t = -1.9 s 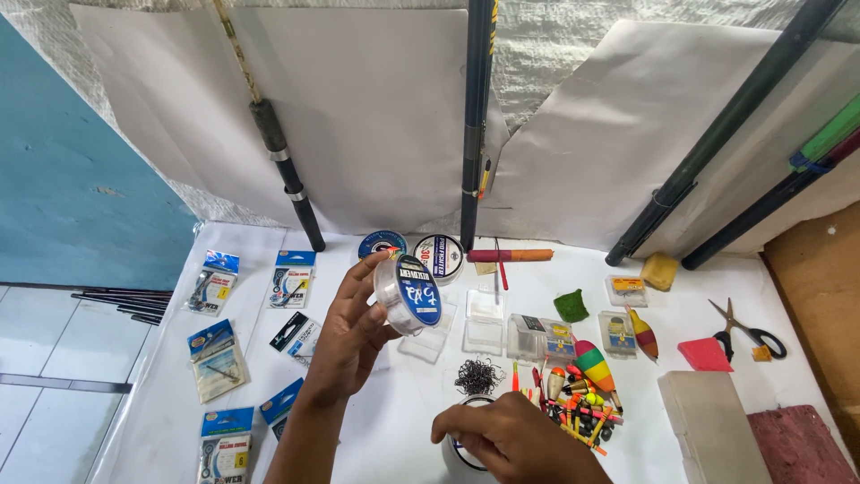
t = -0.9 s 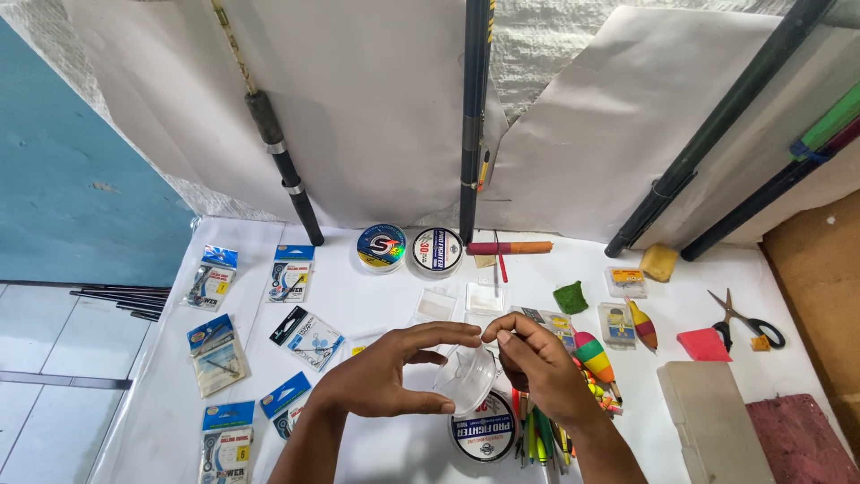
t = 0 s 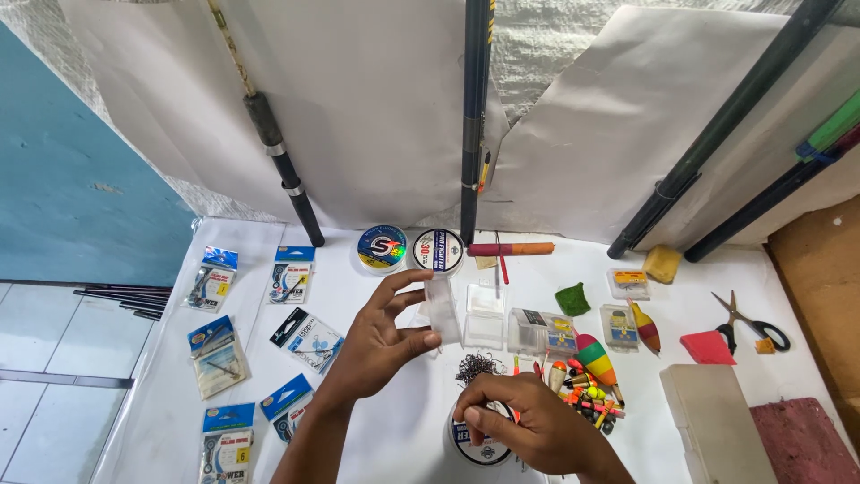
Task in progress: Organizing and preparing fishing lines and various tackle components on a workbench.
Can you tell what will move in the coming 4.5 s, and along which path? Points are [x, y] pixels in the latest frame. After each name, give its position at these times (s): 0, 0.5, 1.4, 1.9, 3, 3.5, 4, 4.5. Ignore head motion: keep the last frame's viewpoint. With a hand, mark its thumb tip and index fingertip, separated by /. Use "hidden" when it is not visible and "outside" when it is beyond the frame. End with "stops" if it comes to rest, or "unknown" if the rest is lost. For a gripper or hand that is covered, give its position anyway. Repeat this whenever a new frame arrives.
clear fishing line spool with blue Discovery label: [442, 311] [411, 298] [412, 319] [397, 318] [393, 334] [351, 267] [472, 400] [466, 319]
clear Pro Fighter 20 line spool with white label: [482, 429] [497, 406] [485, 421] stops
left hand: [443, 340]/[432, 275] [367, 300]/[396, 249] [372, 322]/[404, 258] [348, 316]/[389, 258] [339, 332]/[391, 263] [302, 287]/[338, 246] [441, 434]/[485, 364] [470, 348]/[462, 286]
right hand: [471, 414]/[464, 425] [490, 381]/[485, 393] [471, 447]/[468, 453] [480, 443]/[474, 442] [598, 330]/[591, 338] [586, 368]/[577, 373] [619, 315]/[607, 310] [505, 411]/[494, 416]

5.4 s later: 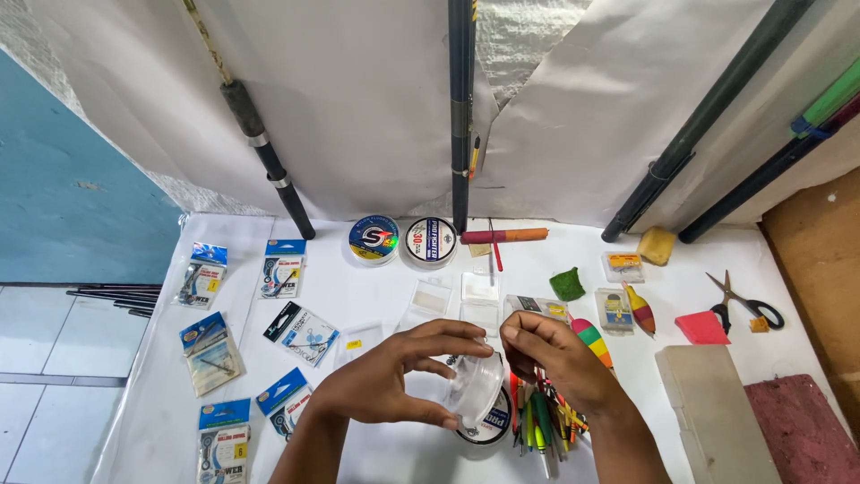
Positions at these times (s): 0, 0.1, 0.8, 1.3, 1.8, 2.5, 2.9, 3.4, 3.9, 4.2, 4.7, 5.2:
clear fishing line spool with blue Discovery label: [474, 389] [470, 374] [456, 316] [445, 323] [466, 386] [456, 311] [447, 311] [458, 366] [449, 411] [448, 407] [418, 409] [403, 436]
left hand: [452, 431]/[488, 358] [458, 416]/[485, 344] [464, 357]/[446, 279] [424, 335]/[437, 269] [444, 418]/[482, 352] [467, 344]/[442, 275] [422, 309]/[422, 252] [429, 405]/[467, 312] [414, 444]/[472, 371] [429, 450]/[473, 373] [383, 439]/[455, 369] [352, 464]/[444, 405]
right hand: [509, 329]/[504, 350] [509, 333]/[505, 352] [484, 389]/[487, 402] [477, 375]/[468, 381] [510, 341]/[508, 353] [480, 380]/[483, 393] [489, 363]/[491, 374] [493, 345]/[490, 357] [479, 360]/[478, 377] [473, 365]/[476, 378] [487, 385]/[471, 356] [492, 431]/[456, 383]

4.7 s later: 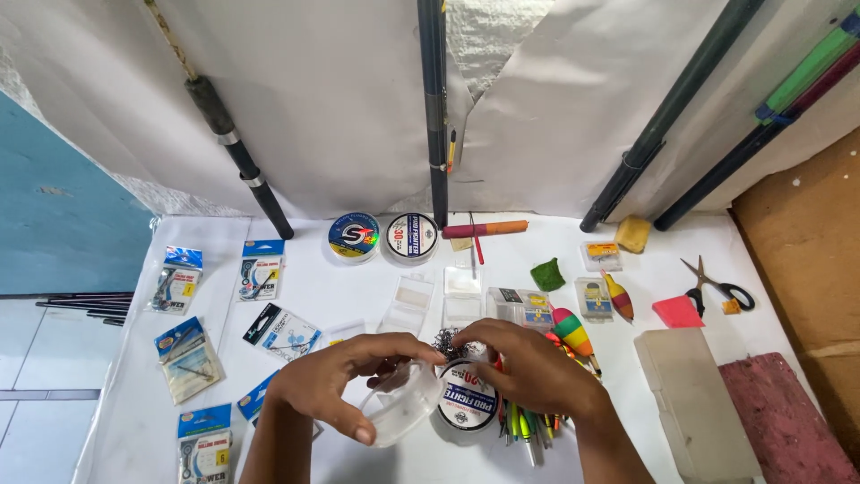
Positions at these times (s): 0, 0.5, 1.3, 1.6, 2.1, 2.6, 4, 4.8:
clear fishing line spool with blue Discovery label: [402, 403] [387, 431] [342, 408] [338, 363] [281, 288] [291, 301] [206, 404] [176, 461]
clear Pro Fighter 20 line spool with white label: [466, 394] [460, 413] [444, 388] [448, 340] [454, 360] [455, 339] [454, 395] [470, 387]
left hand: [367, 436]/[439, 362] [334, 463]/[427, 398] [276, 441]/[382, 367] [288, 393]/[367, 298] [218, 302]/[284, 227] [230, 316]/[293, 235] [193, 403]/[218, 346] [127, 461]/[197, 406]
right hand: [473, 377]/[456, 349] [478, 422]/[442, 376] [471, 384]/[494, 401] [484, 346]/[478, 369] [490, 359]/[492, 378] [492, 350]/[480, 369] [492, 427]/[486, 427] [456, 423]/[486, 340]

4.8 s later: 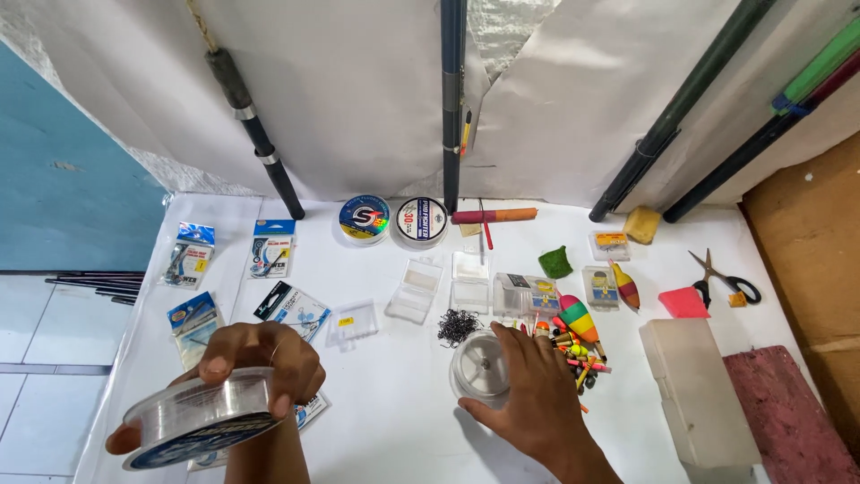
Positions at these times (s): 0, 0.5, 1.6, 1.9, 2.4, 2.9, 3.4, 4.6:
clear fishing line spool with blue Discovery label: [202, 421] [365, 322] [429, 309] [470, 289] [452, 229] [468, 283] [488, 314] [432, 264]
clear Pro Fighter 20 line spool with white label: [481, 368] [468, 380] stops
left hand: [152, 419]/[223, 368] [283, 361]/[389, 233] [385, 320]/[468, 256] [475, 328]/[482, 242] [462, 257]/[426, 185] [441, 316]/[468, 217] [491, 359]/[506, 283] [425, 282]/[407, 225]
right hand: [463, 406]/[496, 325] [454, 438]/[478, 328] [554, 240]/[539, 252] [583, 256]/[565, 268] [493, 345]/[493, 349] [514, 280]/[510, 287] [521, 273]/[509, 280] [485, 333]/[484, 342]

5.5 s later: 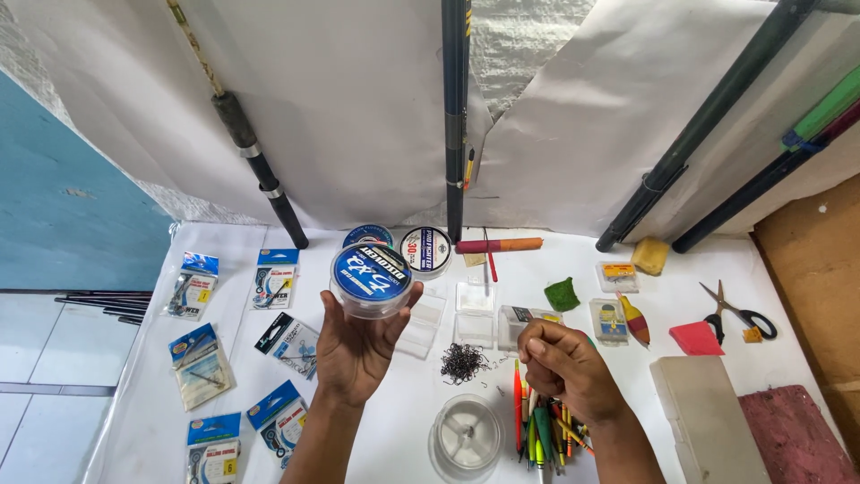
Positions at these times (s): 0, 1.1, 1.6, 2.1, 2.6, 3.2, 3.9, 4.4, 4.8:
clear fishing line spool with blue Discovery label: [371, 280] [491, 305] [489, 324] [480, 276] [472, 314] [491, 363] [473, 283] [442, 252] [443, 269]
left hand: [324, 291]/[374, 262] [499, 352]/[487, 263] [474, 370]/[505, 313] [488, 326]/[486, 249] [474, 373]/[452, 253] [465, 413]/[499, 306] [489, 339]/[456, 236] [443, 285]/[407, 210] [394, 274]/[428, 220]
right hand: [534, 344]/[528, 359] [541, 301]/[522, 294] [603, 278]/[583, 261] [567, 322]/[542, 321] [503, 371]/[509, 380] [521, 317]/[525, 330] [511, 343]/[506, 353] [518, 346]/[501, 356] [526, 346]/[507, 352]

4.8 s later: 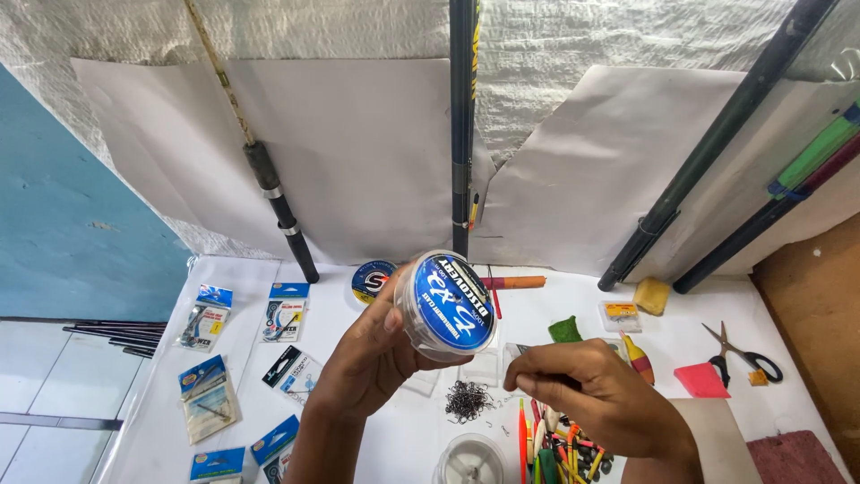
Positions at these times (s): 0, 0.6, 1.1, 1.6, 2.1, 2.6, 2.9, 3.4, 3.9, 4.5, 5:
clear fishing line spool with blue Discovery label: [447, 305] [489, 384] [478, 347] [460, 311] [483, 406] [477, 323] [448, 295] [473, 376] [480, 340] [420, 276] [343, 255]
left hand: [402, 310]/[434, 259] [473, 442]/[507, 352] [481, 408]/[487, 308] [450, 351]/[433, 261] [447, 448]/[502, 352] [491, 376]/[471, 280] [436, 327]/[425, 252] [430, 416]/[486, 320] [491, 395]/[488, 300] [416, 304]/[399, 242] [314, 274]/[339, 242]
right hand: [528, 381]/[510, 388] [527, 338]/[524, 351] [539, 361]/[528, 375] [509, 396]/[502, 405] [550, 324]/[540, 333] [506, 375]/[499, 385] [507, 365]/[494, 380] [549, 321]/[542, 334] [512, 350]/[507, 357] [503, 370]/[503, 385] [516, 377]/[513, 394]

